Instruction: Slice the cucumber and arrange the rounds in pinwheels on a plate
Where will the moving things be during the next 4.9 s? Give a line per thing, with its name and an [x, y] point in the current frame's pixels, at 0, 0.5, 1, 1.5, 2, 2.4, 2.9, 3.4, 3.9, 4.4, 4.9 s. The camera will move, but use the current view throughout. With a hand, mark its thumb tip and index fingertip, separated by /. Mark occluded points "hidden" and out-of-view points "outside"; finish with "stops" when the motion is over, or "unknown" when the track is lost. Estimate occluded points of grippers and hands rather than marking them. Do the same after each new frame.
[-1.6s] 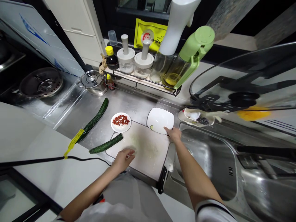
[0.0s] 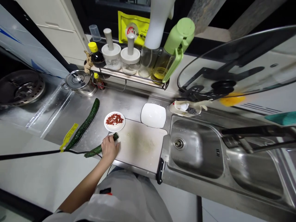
cucumber with a cut end: [101, 147] [102, 146] [117, 147] [134, 148] stops
black-handled kitchen knife: [163, 157] [163, 157] [163, 157] [163, 157] [170, 155] [154, 148] [151, 144] [152, 155] stops
left hand: [118, 142]/[113, 135] [116, 142]/[112, 135] [127, 147]/[128, 139] [144, 148]/[146, 145] [144, 148]/[145, 141] [148, 149]/[151, 145] [146, 147]/[149, 143] stops

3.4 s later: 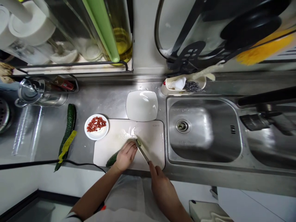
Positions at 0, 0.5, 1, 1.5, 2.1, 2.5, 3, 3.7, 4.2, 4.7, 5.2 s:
black-handled kitchen knife: [145, 156] [146, 157] [146, 158] [145, 156] [144, 154] [142, 151] [142, 148] [141, 145] [146, 158] [146, 158] [144, 154]
right hand: [159, 178]/[149, 163] [160, 180]/[149, 164] [160, 179]/[149, 165] [158, 175]/[148, 164] [155, 171]/[147, 163] [153, 167]/[145, 160] unknown

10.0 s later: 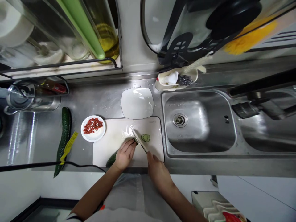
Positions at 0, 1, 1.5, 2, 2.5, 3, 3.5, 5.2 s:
black-handled kitchen knife: [144, 147] [143, 154] [142, 151] [140, 148] [139, 145] [146, 144] [145, 155] hidden
right hand: [154, 162]/[148, 155] [155, 169]/[148, 163] [153, 166]/[146, 161] unknown

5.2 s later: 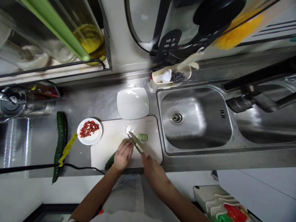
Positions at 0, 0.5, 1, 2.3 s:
black-handled kitchen knife: hidden [137, 146] [141, 145] [143, 152]

